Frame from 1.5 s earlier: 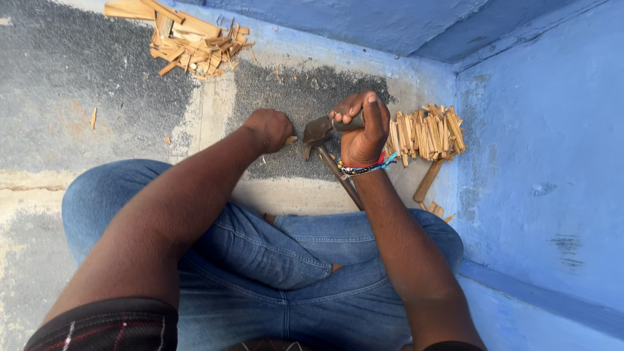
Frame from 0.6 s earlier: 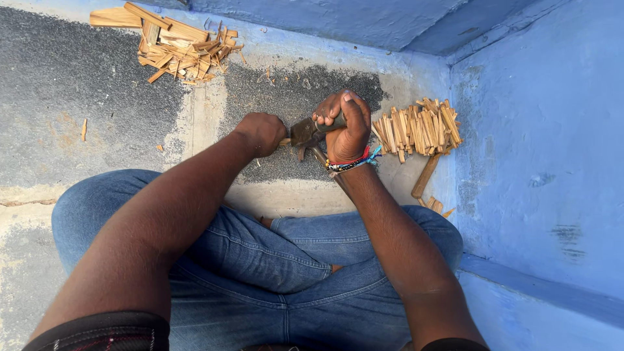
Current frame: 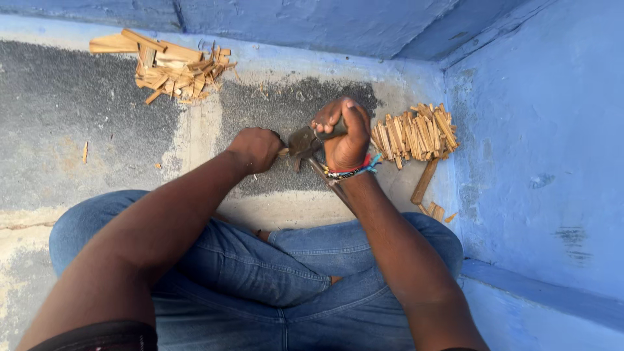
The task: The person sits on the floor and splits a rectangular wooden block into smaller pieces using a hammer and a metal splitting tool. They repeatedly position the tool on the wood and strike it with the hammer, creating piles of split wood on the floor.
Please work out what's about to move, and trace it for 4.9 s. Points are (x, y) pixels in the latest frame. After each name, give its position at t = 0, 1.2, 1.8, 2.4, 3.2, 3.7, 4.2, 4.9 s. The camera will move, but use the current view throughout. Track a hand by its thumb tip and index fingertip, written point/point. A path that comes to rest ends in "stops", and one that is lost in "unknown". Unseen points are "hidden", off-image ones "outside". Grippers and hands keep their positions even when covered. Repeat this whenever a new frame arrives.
wide metal chisel with grey handle: (316, 135) (310, 141) (312, 138) (307, 137) (312, 134) (310, 135) (318, 132) (339, 124)
left hand: (272, 153)/(272, 154) (274, 153)/(272, 154) (268, 150)/(269, 150) (270, 153)/(269, 151) (272, 153)/(274, 152) (273, 149)/(274, 151) (274, 149)/(276, 148) (277, 154)/(290, 152)
right hand: (348, 103)/(337, 123) (335, 112)/(323, 131) (333, 106)/(324, 125) (333, 109)/(323, 129) (342, 109)/(330, 128) (338, 109)/(324, 128) (342, 99)/(329, 121) (333, 104)/(340, 98)

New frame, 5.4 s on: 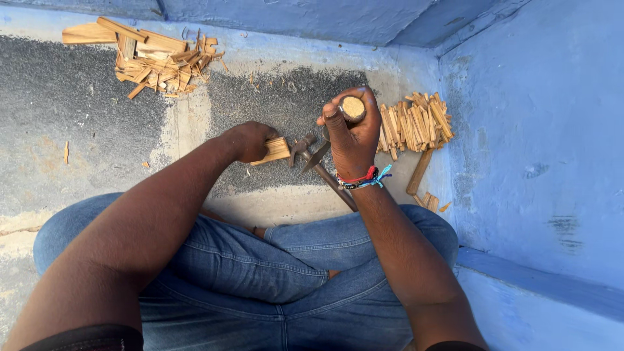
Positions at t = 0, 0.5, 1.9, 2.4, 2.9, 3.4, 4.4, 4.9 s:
wide metal chisel with grey handle: (330, 137) (327, 142) (308, 160) (303, 144) (281, 153) (287, 124) (544, 186) (424, 155)
small flat piece of wood: (273, 150) (267, 153) (164, 52) stops
left hand: (264, 151)/(276, 141) (267, 142)/(269, 146) (301, 107)/(301, 122) (324, 131)/(319, 144) (299, 130)/(303, 131) (290, 103)/(303, 121) (296, 257)/(273, 229) (281, 243)/(262, 214)
right hand: (327, 106)/(337, 103) (325, 102)/(332, 104) (310, 163)/(309, 164) (288, 231)/(268, 226) (312, 181)/(306, 160) (277, 176)/(286, 177) (459, 174)/(470, 162) (404, 134)/(397, 134)

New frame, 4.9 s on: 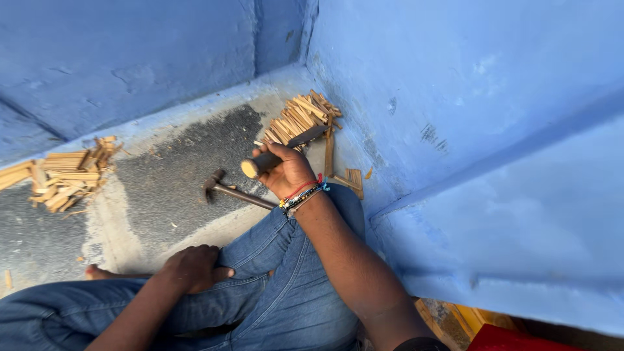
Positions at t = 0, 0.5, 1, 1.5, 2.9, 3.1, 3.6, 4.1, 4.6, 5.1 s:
wide metal chisel with grey handle: (288, 148) (337, 167) (320, 171) (319, 160) (313, 164) stops
left hand: (233, 273)/(214, 256) (230, 277)/(227, 256) (227, 273)/(226, 247) (232, 267)/(236, 239) (226, 284)/(238, 247) (217, 293)/(232, 257) (220, 282)/(228, 248) (226, 286)/(232, 251) (235, 285)/(241, 249) (241, 294)/(247, 257)
right hand: (270, 141)/(269, 143) (320, 150)/(320, 147) (304, 161)/(299, 159) (303, 143)/(300, 140) (394, 301)/(401, 288) (423, 345)/(440, 328) outside outside outside outside

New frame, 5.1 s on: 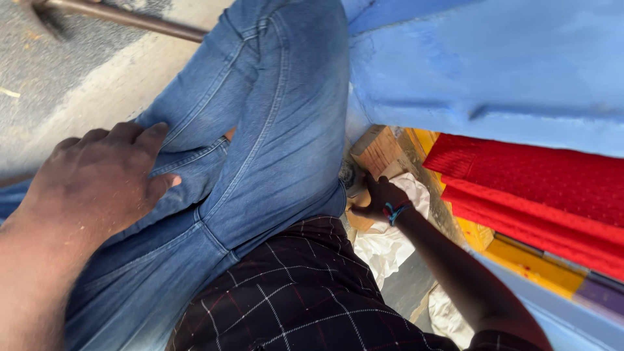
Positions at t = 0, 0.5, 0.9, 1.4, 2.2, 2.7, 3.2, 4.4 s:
rectangular wooden block with a knot: (376, 150) (376, 150) (374, 146) (445, 130) outside outside outside outside
left hand: (172, 183)/(150, 124) (178, 184)/(151, 125) (171, 183)/(143, 116) (172, 167)/(153, 77) outside outside outside outside
right hand: (353, 213)/(368, 173) (359, 194)/(382, 168) (361, 167)/(392, 120) (436, 133)/(383, 58) outside outside outside outside

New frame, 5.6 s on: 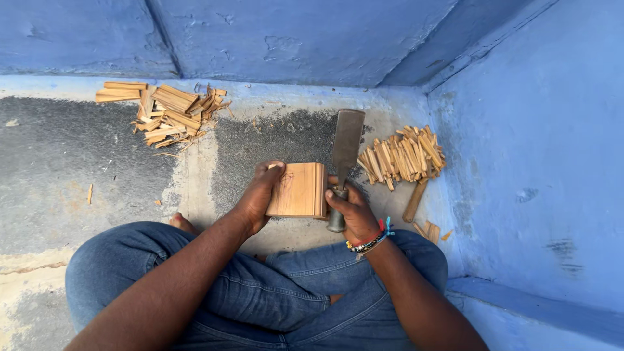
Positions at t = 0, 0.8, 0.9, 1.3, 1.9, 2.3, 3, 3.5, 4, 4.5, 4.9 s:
wide metal chisel with grey handle: (343, 171) (323, 179) (321, 179) (329, 182) (320, 196) (311, 215) (305, 232) (304, 228) (301, 223) (304, 209) (308, 237)
rectangular wooden block with a knot: (296, 190) (298, 195) (298, 195) (283, 189) (285, 178) (285, 176) (284, 173) (285, 172) (284, 173) (286, 176) (289, 175)
left hand: (283, 165)/(281, 167) (294, 221)/(289, 168) (292, 221)/(291, 168) (279, 208)/(275, 163) (285, 209)/(286, 151) (283, 206)/(284, 152) (284, 203)/(284, 151) (283, 204)/(283, 150) (282, 203)/(284, 149) (282, 206)/(286, 153) (287, 204)/(289, 151)
right hand: (328, 194)/(324, 182) (315, 203)/(316, 188) (314, 205)/(315, 189) (323, 201)/(325, 188) (325, 205)/(331, 185) (321, 234)/(321, 210) (309, 259)/(312, 230) (312, 254)/(311, 229) (307, 248)/(307, 220) (308, 226)/(309, 204) (315, 265)/(316, 239)

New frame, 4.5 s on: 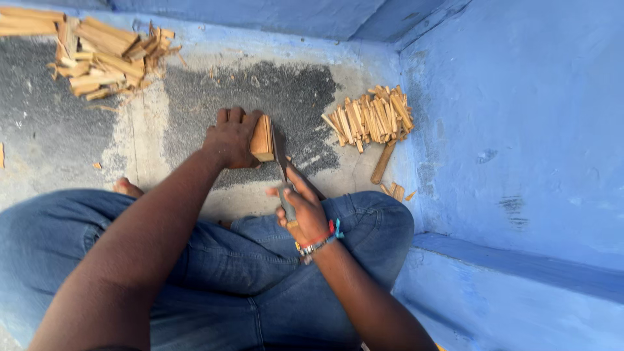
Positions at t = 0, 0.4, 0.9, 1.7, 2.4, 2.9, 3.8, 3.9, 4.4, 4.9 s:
wide metal chisel with grey handle: (284, 175) (290, 205) (278, 203) (286, 196) (282, 170) (284, 157) (290, 201) (284, 189) (282, 194) (276, 198)
left hand: (258, 171)/(260, 112) (263, 169)/(263, 111) (261, 169)/(261, 111) (262, 169)/(262, 113) (262, 169)/(263, 112) (262, 173)/(264, 116) (242, 169)/(248, 111) stops
right hand: (287, 192)/(287, 168) (296, 231)/(295, 205) (288, 227)/(282, 202) (295, 223)/(291, 196) (287, 189)/(286, 166) (288, 168)/(286, 151) (296, 220)/(295, 196) (290, 209)/(286, 184) (295, 213)/(285, 190) (283, 220)/(278, 193)

